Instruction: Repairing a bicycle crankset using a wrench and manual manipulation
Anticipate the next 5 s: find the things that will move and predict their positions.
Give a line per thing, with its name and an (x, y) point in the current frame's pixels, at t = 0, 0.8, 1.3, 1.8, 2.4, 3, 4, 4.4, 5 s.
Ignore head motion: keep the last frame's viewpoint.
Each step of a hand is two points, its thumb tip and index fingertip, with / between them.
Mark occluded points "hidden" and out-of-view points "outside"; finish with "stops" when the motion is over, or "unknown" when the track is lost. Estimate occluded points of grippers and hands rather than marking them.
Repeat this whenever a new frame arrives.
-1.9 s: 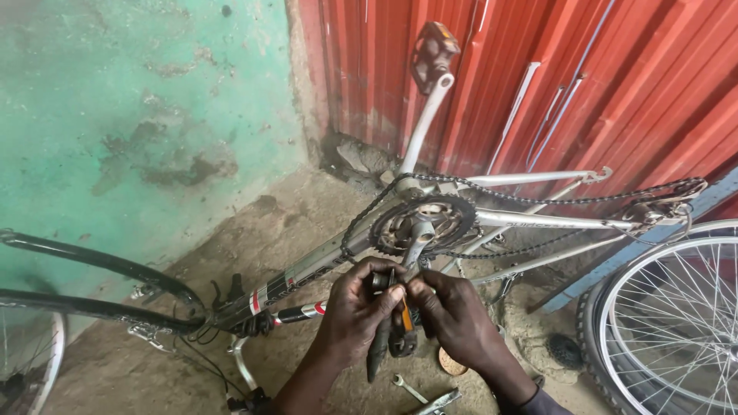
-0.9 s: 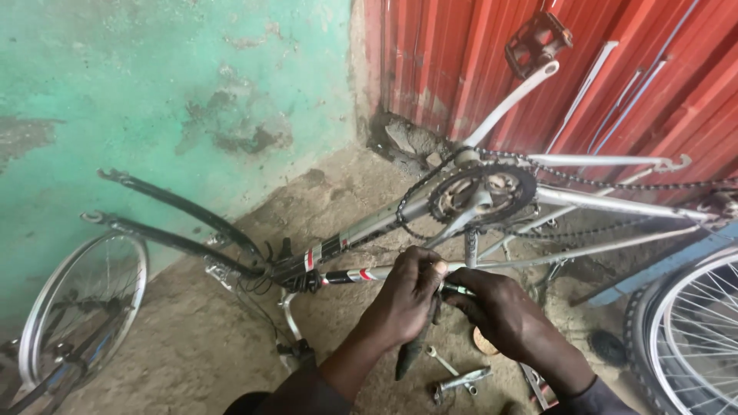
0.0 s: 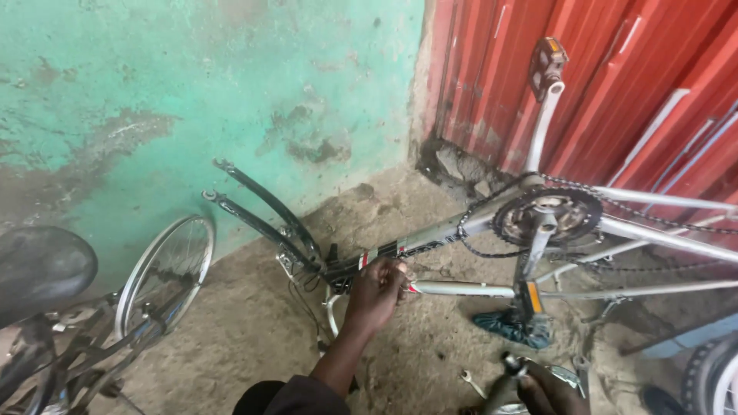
socket wrench with black wrapped handle: (503, 387) (490, 411) (530, 368) (535, 374) (537, 320) (540, 265) (549, 255) stops
left hand: (404, 265)/(408, 267) (416, 267)/(420, 268) (436, 282)/(446, 278) (524, 320)/(542, 322) (495, 329)/(504, 329) (550, 236)/(553, 265) (547, 231)/(564, 238) (548, 224)/(561, 234) (560, 217)/(559, 230)
right hand: (526, 367)/(521, 365) (535, 396)/(518, 392) (531, 369)/(512, 374) (496, 385)/(491, 405) (484, 345)/(472, 366) (564, 256)/(559, 259) (546, 260)/(554, 252) (549, 257)/(559, 249) (542, 256)/(559, 249)

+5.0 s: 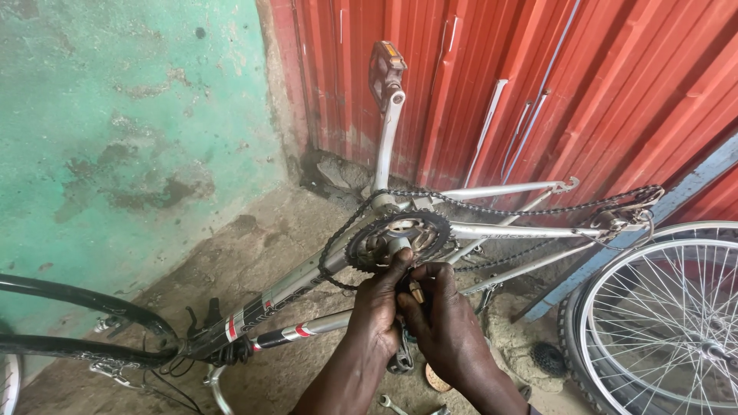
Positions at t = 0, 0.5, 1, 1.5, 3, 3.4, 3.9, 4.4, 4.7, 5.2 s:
socket wrench with black wrapped handle: (413, 288) (409, 286) (415, 290) (418, 277) (420, 266) (430, 261) (430, 258) (411, 278) (418, 271) (412, 278)
bicycle crankset with chainring and pedals: (398, 241) (397, 241) (399, 240) (396, 242) (402, 240) (403, 246) (405, 259) (396, 244) stops
left hand: (409, 250)/(417, 258) (402, 248)/(419, 263) (396, 252)/(407, 254) (353, 280)/(341, 283) (342, 286)/(399, 245) (352, 271)/(378, 253) (373, 389)/(402, 259) (332, 352)/(337, 334) (340, 320)/(347, 305) (379, 308)/(375, 309)
right hand: (403, 297)/(417, 284) (401, 297)/(419, 279) (405, 312)/(422, 290) (429, 275)/(417, 260) (426, 264)/(440, 249) (425, 270)/(432, 246) (424, 267)/(433, 246) (424, 256)/(413, 303) (420, 282)/(422, 256) (419, 301)/(409, 276)

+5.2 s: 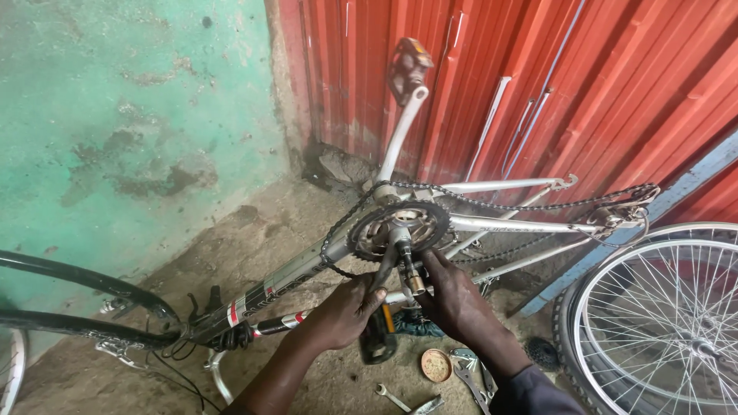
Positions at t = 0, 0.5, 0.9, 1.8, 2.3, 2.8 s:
socket wrench with black wrapped handle: (415, 265) (440, 257) (449, 246) (376, 271) (437, 215) (392, 274)
left hand: (382, 293)/(378, 295) (270, 232)/(316, 239) (305, 230)/(376, 178) (334, 260)/(348, 283) (342, 284)/(330, 293) (337, 281)/(329, 269)
right hand: (422, 287)/(412, 263) (438, 271)/(444, 247) (437, 260)/(443, 237) (381, 278)/(378, 280) (485, 252)/(424, 222) (401, 289)/(386, 282)

